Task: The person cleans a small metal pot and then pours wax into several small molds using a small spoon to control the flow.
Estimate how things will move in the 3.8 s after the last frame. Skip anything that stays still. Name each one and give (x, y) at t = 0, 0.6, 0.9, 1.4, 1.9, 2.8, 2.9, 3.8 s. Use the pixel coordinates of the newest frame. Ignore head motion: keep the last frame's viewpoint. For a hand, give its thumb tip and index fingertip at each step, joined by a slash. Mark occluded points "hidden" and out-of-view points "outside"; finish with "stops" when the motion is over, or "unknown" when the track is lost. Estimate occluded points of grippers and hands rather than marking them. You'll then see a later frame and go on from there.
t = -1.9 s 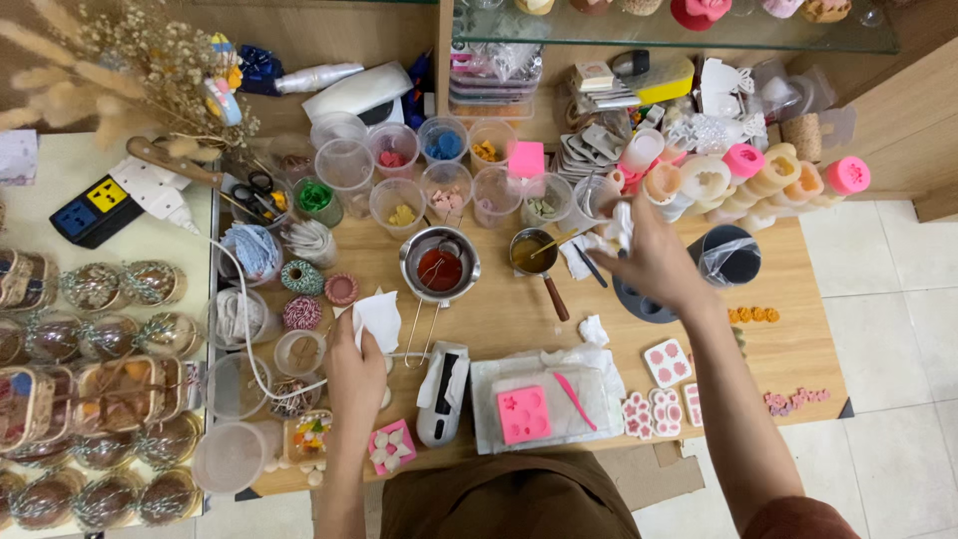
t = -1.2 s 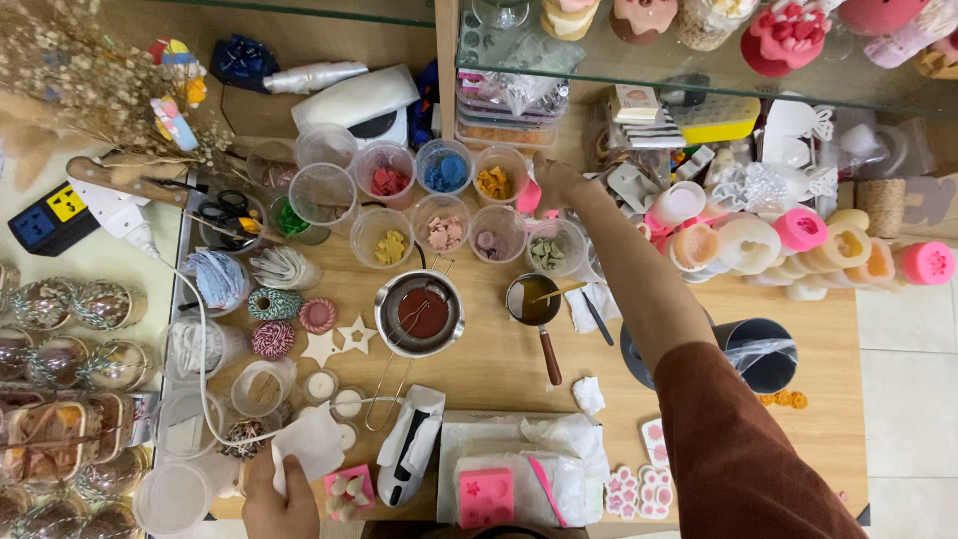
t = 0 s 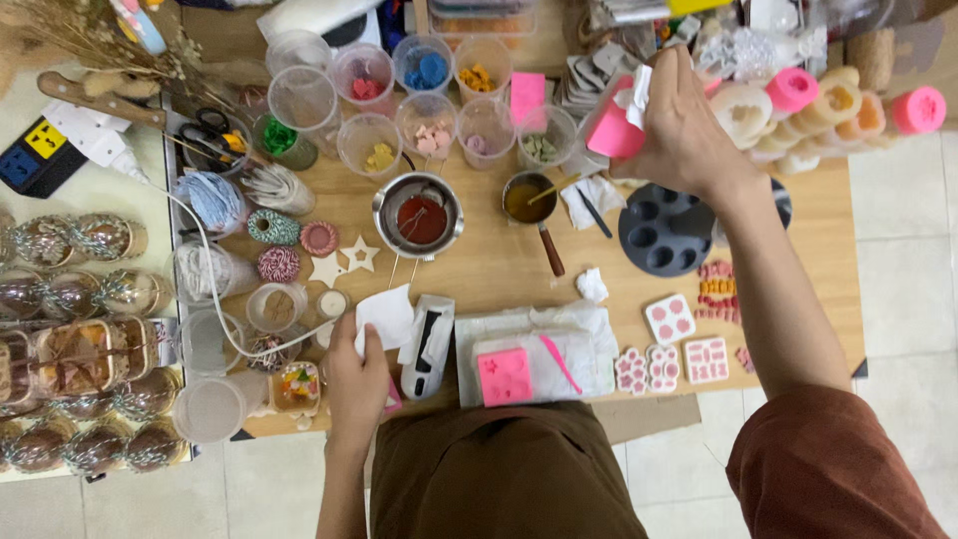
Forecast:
flat white tissue: (385, 317) (419, 343) (411, 360) (428, 371) (510, 372) (360, 352) (354, 363) (358, 379)
crumpled white tissue: (639, 96) (573, 346) (585, 351) (720, 377) (649, 365) (632, 127) (607, 92) (536, 28)
large pink silicone mold: (615, 126) (564, 364) (571, 362) (660, 398) (573, 363) (604, 149) (585, 117) (529, 62)
grey flower silicone mold: (593, 120) (551, 376) (552, 386) (559, 380) stops
left hand: (369, 322)/(358, 298) (401, 346)/(398, 323) (391, 363)/(387, 339) (408, 374)/(407, 352) (530, 371)/(530, 342) (341, 363)/(342, 347) (336, 375)/(338, 362) (339, 390)/(336, 381)
right hand: (624, 161)/(647, 64) (573, 395)/(578, 329) (576, 387)/(584, 333) (677, 457)/(672, 337) (566, 406)/(605, 328) (605, 182)/(632, 109) (589, 147)/(616, 74) (544, 85)/(552, 22)

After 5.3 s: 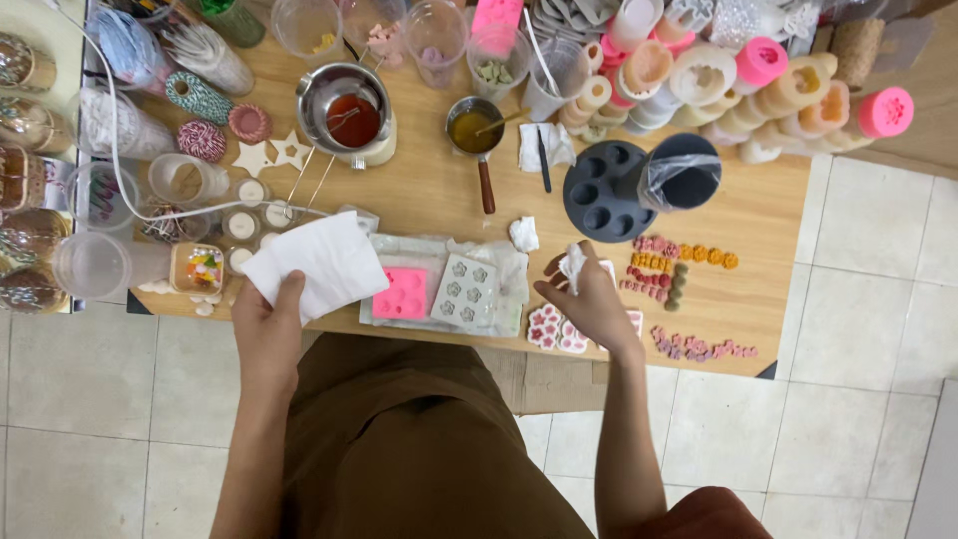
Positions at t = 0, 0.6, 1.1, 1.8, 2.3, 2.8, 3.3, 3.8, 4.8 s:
small steel melting pot: (344, 109) (344, 109) (344, 109) (344, 109) (344, 109) (369, 135) (389, 256) (405, 268) (406, 268)
small metal spoon: (343, 117) (343, 117) (343, 117) (343, 117) (343, 117) (357, 144) (367, 212) (380, 299) (417, 294)
flat white tissue: (317, 265) (267, 291) (265, 233) (366, 174) (346, 168) (340, 252) (374, 371) (382, 379) (390, 378)
crumpled white tissue: (572, 265) (521, 334) (505, 348) (531, 326) (532, 324) (505, 283) (369, 267) (424, 332) (463, 335)
left hand: (296, 274)/(298, 258) (242, 297)/(245, 273) (237, 241)/(220, 215) (352, 158)/(362, 151) (343, 142)/(366, 161) (331, 212)/(350, 238) (366, 333)/(382, 348) (371, 346)/(381, 357) (377, 348)/(382, 361)
right hand: (534, 283)/(554, 264) (490, 332)/(523, 321) (469, 337)/(516, 324) (526, 326)/(541, 312) (541, 333)/(540, 309) (509, 286)/(533, 261) (365, 269)/(364, 245) (412, 325)/(413, 312) (477, 340)/(481, 317)

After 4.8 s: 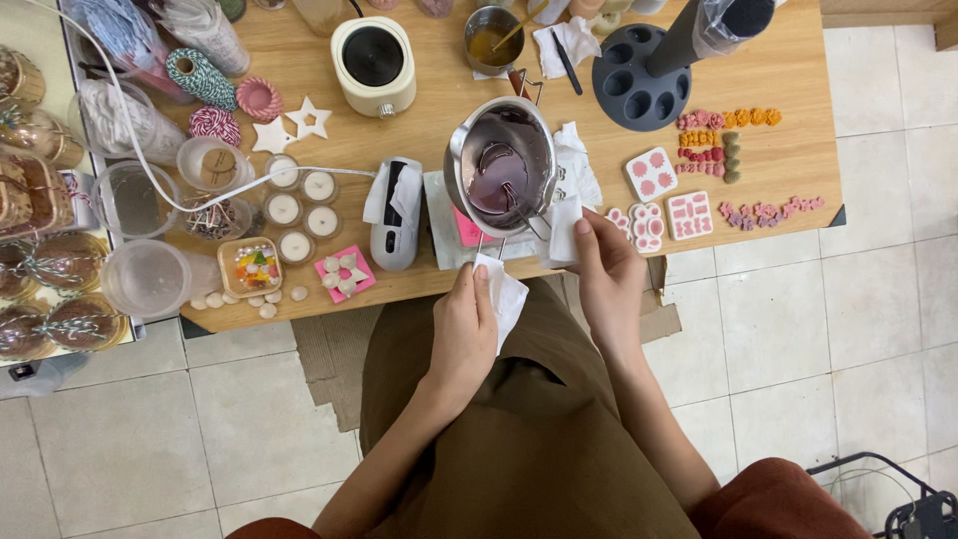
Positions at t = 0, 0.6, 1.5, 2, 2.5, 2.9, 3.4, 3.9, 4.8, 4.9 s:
small steel melting pot: (503, 165) (508, 168) (506, 175) (509, 177) (512, 177) (515, 179) (514, 182) (486, 175) (461, 168) (461, 168)
small metal spoon: (512, 199) (517, 180) (526, 184) (514, 188) (510, 173) (520, 176) (534, 178) stops
flat white tissue: (504, 299) (510, 302) (510, 300) (512, 302) (511, 300) (514, 299) (512, 297) (491, 288) (475, 282) (474, 281)
crumpled white tissue: (563, 232) (569, 228) (599, 193) (577, 195) (570, 170) (574, 177) (598, 163) (608, 162) (577, 195) (578, 197)
left hand: (485, 272)/(488, 289) (491, 275)/(493, 287) (490, 275)/(493, 286) (493, 277)/(495, 287) (493, 278)/(493, 289) (494, 278)/(493, 285) (494, 278)/(490, 291) (472, 270)/(472, 279) (452, 264)/(454, 275) (452, 264)/(455, 274)
right hand: (583, 226)/(572, 212) (563, 226)/(581, 196) (610, 184)/(616, 189) (573, 191)/(577, 193) (568, 172)/(567, 156) (578, 179)/(572, 158) (597, 153)/(594, 141) (606, 152)/(604, 139) (581, 192)/(577, 180) (582, 195)/(576, 183)

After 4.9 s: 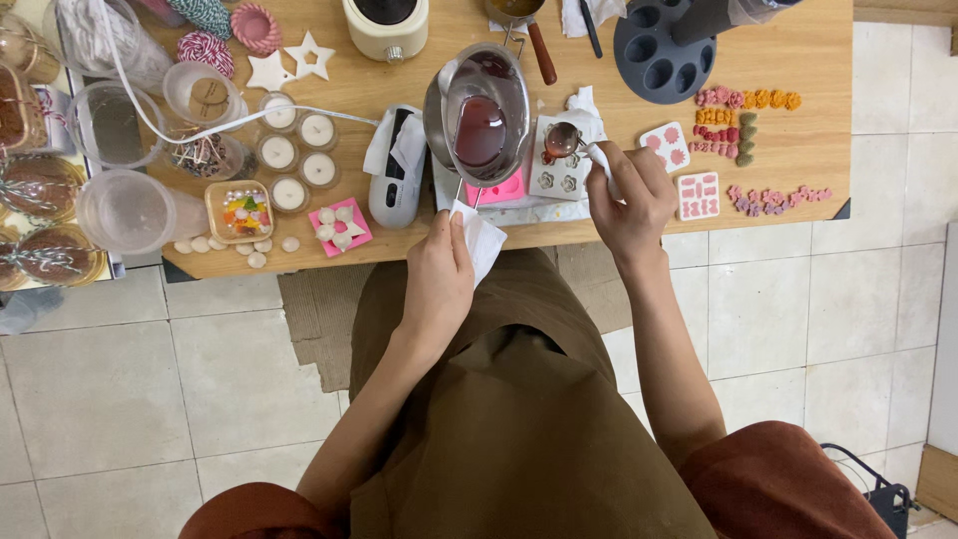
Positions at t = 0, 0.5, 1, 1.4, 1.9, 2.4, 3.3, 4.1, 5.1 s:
small steel melting pot: (481, 115) (479, 114) (479, 114) (482, 114) (482, 116) (487, 116) (517, 122) (527, 128) (488, 115)
small metal spoon: (563, 139) (563, 138) (559, 139) (561, 142) (559, 148) (569, 141) (545, 126) (548, 133) (567, 116)
flat white tissue: (481, 241) (482, 238) (483, 237) (485, 238) (485, 239) (487, 238) (506, 249) (513, 250) (486, 235)
crumpled white tissue: (600, 162) (587, 176) (572, 194) (568, 201) (565, 205) (585, 195) (609, 149) (624, 133) (601, 140)
left hand: (459, 219)/(460, 231) (461, 218)/(461, 232) (460, 217)/(460, 231) (463, 217)/(460, 231) (464, 219)/(461, 230) (465, 220)/(462, 233) (487, 225)/(484, 237) (495, 226)/(489, 243) (466, 215)/(464, 227)
right hand: (605, 160)/(601, 146) (598, 172)/(588, 157) (576, 198)/(571, 176) (574, 199)/(569, 181) (571, 206)/(566, 187) (587, 194)/(585, 175) (612, 149)/(613, 129) (631, 121)/(628, 107) (606, 139)/(607, 124)

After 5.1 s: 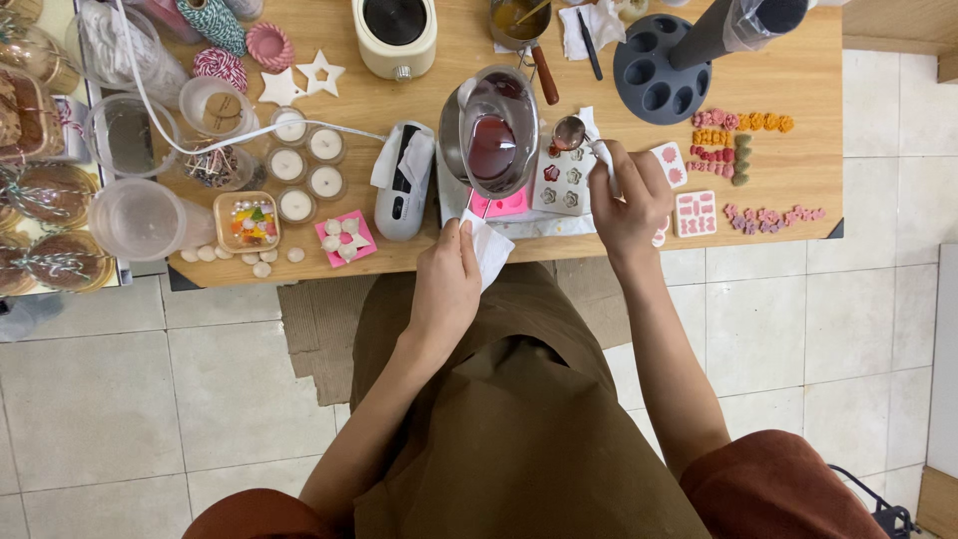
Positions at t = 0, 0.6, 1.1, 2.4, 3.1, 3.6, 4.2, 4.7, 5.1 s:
small steel melting pot: (493, 132) (490, 130) (491, 131) (497, 133) (524, 142) (518, 143) (497, 132) stops
small metal spoon: (569, 133) (567, 131) (569, 132) (570, 134) (533, 143) (535, 143) (566, 138) stops
flat white tissue: (489, 247) (489, 247) (491, 248) (495, 251) (510, 259) (506, 258) (494, 250) stops
crumpled white tissue: (602, 157) (587, 177) (590, 176) (585, 188) (576, 165) (607, 151) (602, 168) (590, 183) (580, 191)
left hand: (470, 227)/(467, 239) (468, 226)/(466, 237) (470, 226)/(468, 241) (475, 230)/(470, 247) (492, 237)/(489, 243) (489, 236)/(485, 244) (472, 227)/(469, 239) stops
right hand: (606, 156)/(607, 141) (592, 174)/(586, 158) (596, 175)/(587, 158) (590, 181)/(585, 167) (579, 165)/(576, 144) (609, 142)/(610, 125) (608, 168)/(606, 152) (598, 179)/(591, 163) (593, 191)/(581, 171)

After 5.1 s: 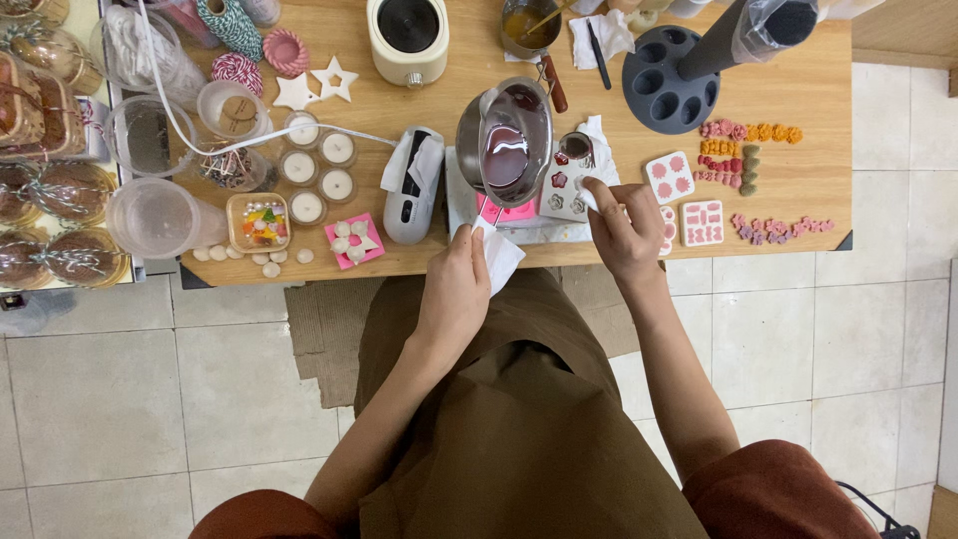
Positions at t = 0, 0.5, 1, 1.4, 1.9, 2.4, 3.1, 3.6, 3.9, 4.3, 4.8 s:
small metal spoon: (575, 145) (574, 146) (576, 146) (575, 145) (579, 147) (551, 147) (559, 140) (580, 143) stops
crumpled white tissue: (588, 198) (579, 203) (580, 203) (577, 204) (579, 208) (587, 199) (620, 179) (603, 189) (593, 195) (601, 192) (652, 171)
right hand: (601, 197)/(590, 178) (596, 201)/(584, 183) (595, 201)/(585, 184) (594, 201)/(582, 184) (592, 204)/(585, 190) (594, 196)/(589, 179) (623, 177)/(626, 156) (607, 187)/(605, 172) (600, 190)/(594, 176) (606, 190)/(604, 173) (660, 164)/(654, 157)

